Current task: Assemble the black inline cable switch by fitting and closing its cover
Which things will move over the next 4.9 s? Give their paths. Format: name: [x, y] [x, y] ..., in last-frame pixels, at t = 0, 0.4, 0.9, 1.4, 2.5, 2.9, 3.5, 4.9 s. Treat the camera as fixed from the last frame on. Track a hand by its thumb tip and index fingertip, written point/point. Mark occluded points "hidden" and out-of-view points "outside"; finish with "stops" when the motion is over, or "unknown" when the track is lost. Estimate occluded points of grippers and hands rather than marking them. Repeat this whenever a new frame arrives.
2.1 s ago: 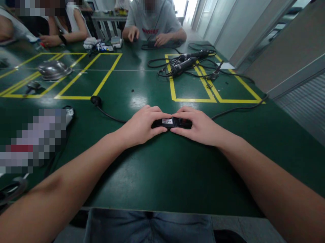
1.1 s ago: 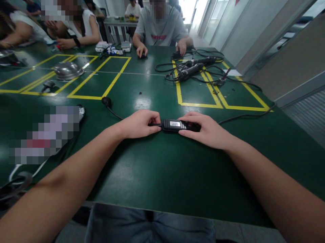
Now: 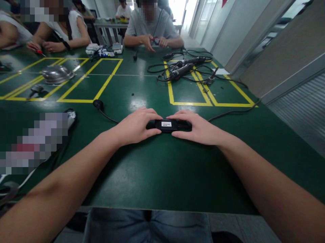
black switch cover with white label: [166, 125] [167, 125] [166, 124] [165, 122] [153, 111] [154, 112] [154, 112] [165, 123]
left hand: [160, 131]/[163, 123] [160, 131]/[163, 123] [161, 132]/[164, 122] [161, 129]/[161, 123] [153, 114]/[152, 106] [155, 125]/[153, 125] [155, 126]/[152, 129] [161, 130]/[168, 123]
right hand: [171, 133]/[164, 121] [170, 130]/[164, 123] [169, 135]/[164, 122] [169, 129]/[163, 124] [168, 133]/[166, 112] [173, 129]/[177, 127] [173, 127]/[175, 129] [168, 130]/[167, 123]

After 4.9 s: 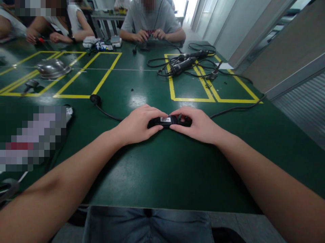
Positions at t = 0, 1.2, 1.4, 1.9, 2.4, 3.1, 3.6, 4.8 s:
black switch cover with white label: [166, 120] [165, 115] [154, 108] [153, 107] [153, 107] [153, 107] [153, 107] [164, 116]
left hand: [161, 127]/[168, 120] [162, 121]/[165, 110] [149, 114]/[152, 103] [155, 122]/[152, 124] [155, 122]/[152, 123] [154, 120]/[155, 122] [155, 122]/[152, 125] [160, 123]/[166, 112]
right hand: [169, 127]/[168, 120] [169, 128]/[171, 111] [171, 126]/[174, 117] [173, 124]/[176, 124] [172, 123]/[176, 124] [174, 122]/[176, 123] [171, 122]/[177, 125] [171, 126]/[173, 97]

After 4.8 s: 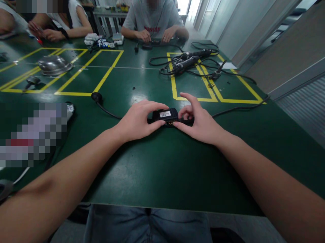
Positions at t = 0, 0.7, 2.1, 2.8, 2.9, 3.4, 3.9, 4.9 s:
left hand: [162, 122]/[168, 111] [164, 127]/[169, 115] [171, 126]/[166, 106] [170, 126]/[165, 111] [170, 125]/[165, 110] [170, 123]/[165, 107] [170, 122]/[162, 105] [167, 124]/[166, 112]
right hand: [173, 125]/[175, 95] [170, 126]/[170, 119] [165, 123]/[166, 106] [162, 127]/[163, 104] [162, 127]/[163, 104] [162, 125]/[165, 99] [161, 123]/[165, 98] [160, 123]/[165, 101]

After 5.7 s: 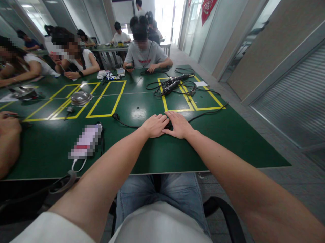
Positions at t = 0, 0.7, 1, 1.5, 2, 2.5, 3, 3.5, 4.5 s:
black switch cover with white label: [168, 124] [164, 123] [163, 122] [157, 114] [152, 115] [152, 115] [152, 115] [152, 115] [161, 122]
left hand: [166, 129]/[167, 122] [165, 128]/[163, 123] [166, 126]/[165, 123] [163, 116]/[160, 115] [156, 124]/[156, 125] [155, 126]/[155, 126] [153, 126]/[153, 128] [155, 123]/[155, 127] [161, 127]/[164, 123]
right hand: [161, 130]/[162, 113] [162, 128]/[164, 117] [162, 124]/[163, 117] [162, 121]/[164, 116] [165, 126]/[167, 124] [165, 127]/[167, 124] [167, 125]/[168, 126] [167, 125]/[168, 126] [164, 128]/[164, 124]

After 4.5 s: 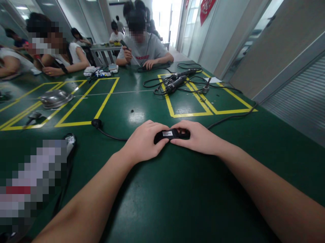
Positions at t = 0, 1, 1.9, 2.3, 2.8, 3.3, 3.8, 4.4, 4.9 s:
black switch cover with white label: [167, 134] [168, 134] [167, 134] [151, 121] [153, 124] [153, 123] [153, 123] [153, 124] [161, 122]
left hand: [165, 139]/[169, 133] [166, 140]/[170, 130] [168, 139]/[170, 131] [150, 125]/[151, 117] [152, 126]/[154, 123] [159, 138]/[158, 139] [156, 137]/[156, 140] [153, 125]/[155, 125] [160, 128]/[160, 121]
right hand: [170, 141]/[168, 134] [170, 141]/[168, 135] [169, 140]/[168, 130] [171, 137]/[177, 132] [173, 138]/[176, 137] [176, 137]/[177, 138] [175, 136]/[179, 138] [175, 136]/[176, 137] [171, 137]/[171, 120]

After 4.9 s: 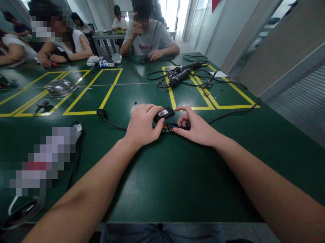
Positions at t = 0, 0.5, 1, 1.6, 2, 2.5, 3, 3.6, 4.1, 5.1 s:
black switch cover with white label: [164, 113] [169, 124] [169, 124] [169, 125] [169, 126] [170, 126] [160, 116] stops
left hand: [162, 119]/[163, 113] [167, 130]/[171, 123] [167, 130]/[170, 123] [165, 131]/[170, 124] [164, 131]/[168, 125] [168, 133]/[169, 124] [157, 121]/[160, 114] [161, 126]/[161, 127] [161, 128]/[159, 131] [155, 129]/[159, 128]
right hand: [172, 129]/[173, 113] [170, 130]/[170, 124] [171, 132]/[171, 124] [172, 135]/[170, 124] [171, 133]/[168, 126] [169, 134]/[169, 127] [173, 130]/[176, 126] [173, 128]/[173, 130] [173, 130]/[172, 131] [178, 130]/[176, 128]

